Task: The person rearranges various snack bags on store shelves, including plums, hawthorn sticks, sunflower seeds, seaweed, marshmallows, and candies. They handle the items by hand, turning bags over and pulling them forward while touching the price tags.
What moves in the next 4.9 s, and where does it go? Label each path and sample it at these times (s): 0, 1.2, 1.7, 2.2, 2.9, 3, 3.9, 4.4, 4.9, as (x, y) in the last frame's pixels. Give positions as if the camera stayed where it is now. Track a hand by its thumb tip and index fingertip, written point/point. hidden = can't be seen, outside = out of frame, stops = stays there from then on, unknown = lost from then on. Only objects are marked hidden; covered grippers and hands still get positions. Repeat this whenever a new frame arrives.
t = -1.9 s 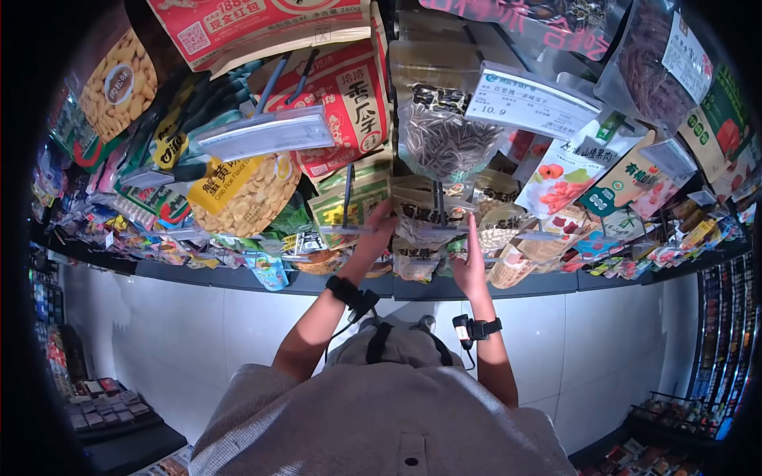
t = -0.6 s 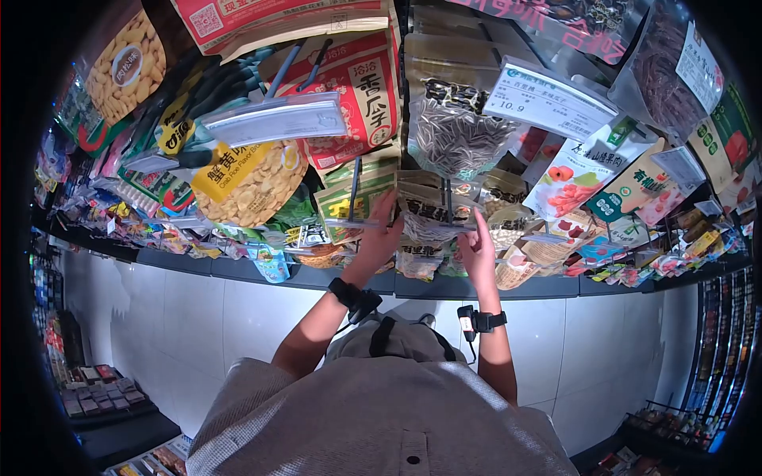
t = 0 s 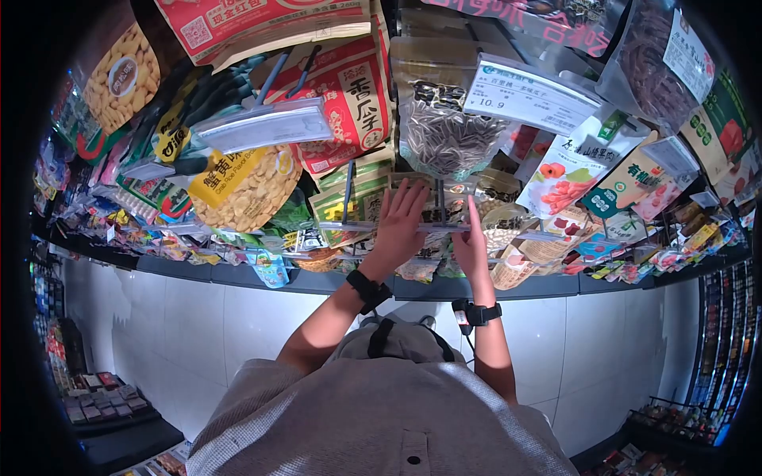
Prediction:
left hand: (416, 229)/(426, 188) (434, 209)/(438, 192) (434, 210)/(438, 192) (434, 207)/(438, 190) (434, 219)/(436, 198) (422, 232)/(423, 210) (336, 224)/(327, 210) (337, 225)/(328, 210) (341, 230)/(333, 216)
right hand: (456, 235)/(472, 198) (449, 244)/(474, 211) (449, 248)/(471, 216) (461, 257)/(480, 222) (456, 269)/(466, 233) (450, 266)/(460, 231) (405, 245)/(414, 219) (405, 245)/(425, 211) (405, 251)/(422, 218)

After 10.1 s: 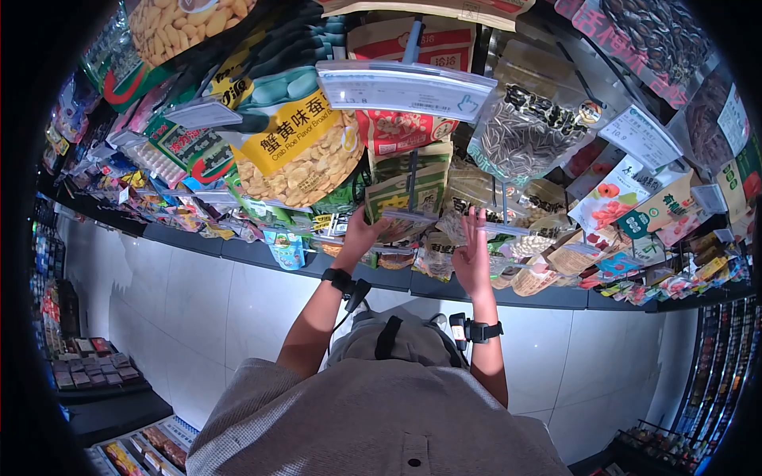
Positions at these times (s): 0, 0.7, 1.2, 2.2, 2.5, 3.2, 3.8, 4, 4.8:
green and kraft paper seed bag: (404, 203) (403, 204) (403, 203) (403, 203) (404, 204) (403, 207) (401, 205) (400, 207) (392, 190)
left hand: (390, 218)/(384, 206) (391, 219)/(385, 205) (391, 219)/(385, 204) (391, 219)/(385, 204) (391, 219)/(384, 205) (387, 218)/(380, 200) (381, 213)/(378, 194) (381, 218)/(377, 195) (397, 161)/(385, 138)
right hand: (458, 256)/(482, 209) (462, 264)/(486, 213) (463, 256)/(488, 214) (461, 258)/(487, 215) (461, 255)/(489, 218) (453, 234)/(458, 211) (457, 204)/(452, 198) (450, 194)/(456, 183) (422, 163)/(439, 147)

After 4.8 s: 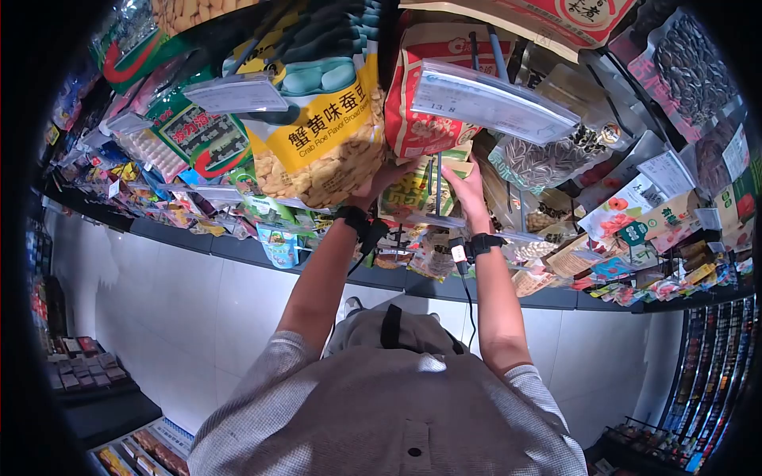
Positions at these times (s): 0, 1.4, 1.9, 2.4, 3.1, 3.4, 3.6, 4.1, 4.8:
green and kraft paper seed bag: (417, 194) (396, 215) stops
left hand: (421, 164)/(406, 139) (322, 283)/(327, 276) (252, 260)/(259, 253) (242, 199)/(235, 172) (241, 231)/(239, 208) (290, 215)/(289, 178) (312, 194)/(316, 166) (323, 199)/(328, 175) (272, 236)/(275, 212)
right hand: (441, 167)/(455, 151) (431, 234)/(432, 231) (418, 255)/(426, 245) (265, 205)/(285, 181) (329, 212)/(337, 204) (327, 199)/(334, 188) (327, 199)/(340, 180) (324, 200)/(333, 180) (301, 229)/(308, 219)

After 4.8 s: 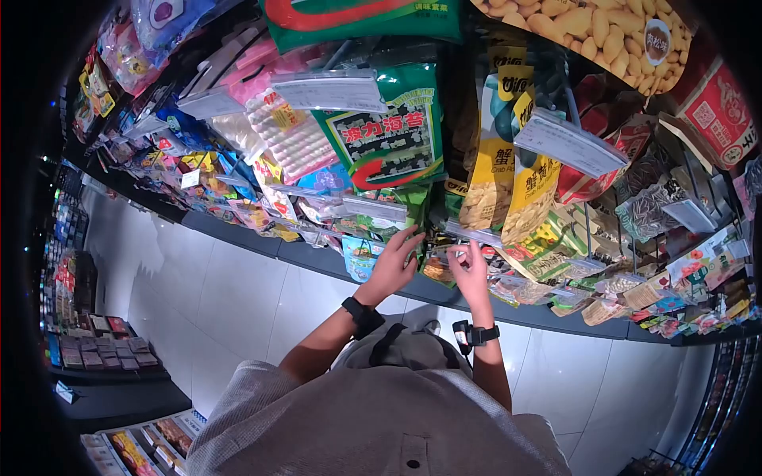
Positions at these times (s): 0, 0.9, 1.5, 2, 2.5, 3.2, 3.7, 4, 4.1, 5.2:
light green seaweed bag: (391, 211) (391, 211) (391, 211) (391, 211) (391, 211) (391, 211) (400, 205) (366, 207) stops
left hand: (413, 259)/(422, 235) (405, 275)/(403, 250) (402, 277)/(403, 254) (402, 277)/(403, 254) (401, 276)/(402, 256) (387, 249)/(382, 233) (379, 224)/(373, 204) (308, 203)/(287, 183) (312, 196)/(294, 177) (272, 219)/(279, 214)
right hand: (449, 255)/(456, 247) (472, 268)/(476, 258) (464, 263)/(472, 266) (463, 269)/(479, 242) (466, 270)/(491, 238) (471, 257)/(457, 275) (420, 213)/(432, 189) (424, 217)/(433, 216) (418, 216)/(423, 218) (288, 207)/(296, 188)

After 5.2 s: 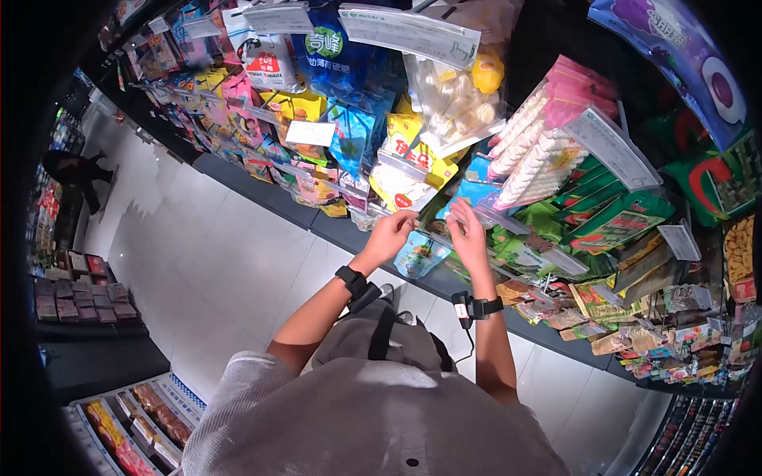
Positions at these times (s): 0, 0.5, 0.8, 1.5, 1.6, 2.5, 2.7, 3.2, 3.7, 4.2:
yellow and white marshmallow bag: (408, 173) (411, 170) (414, 154) (402, 144) stops
left hand: (410, 219)/(416, 214) (377, 180)/(377, 159) (394, 153)/(382, 121) (320, 178)/(330, 166) (304, 170)/(312, 161) (343, 114)/(343, 108) (345, 120)/(344, 110) (335, 160)/(331, 128) (276, 131)/(264, 108) (275, 103)/(282, 96)
right hand: (448, 217)/(457, 196) (436, 185)/(435, 185) (443, 174)/(456, 166) (365, 163)/(378, 152) (354, 158)/(364, 146) (362, 123)/(385, 120) (358, 117)/(374, 120) (355, 168)/(373, 161) (302, 138)/(313, 126) (304, 114)/(320, 111)

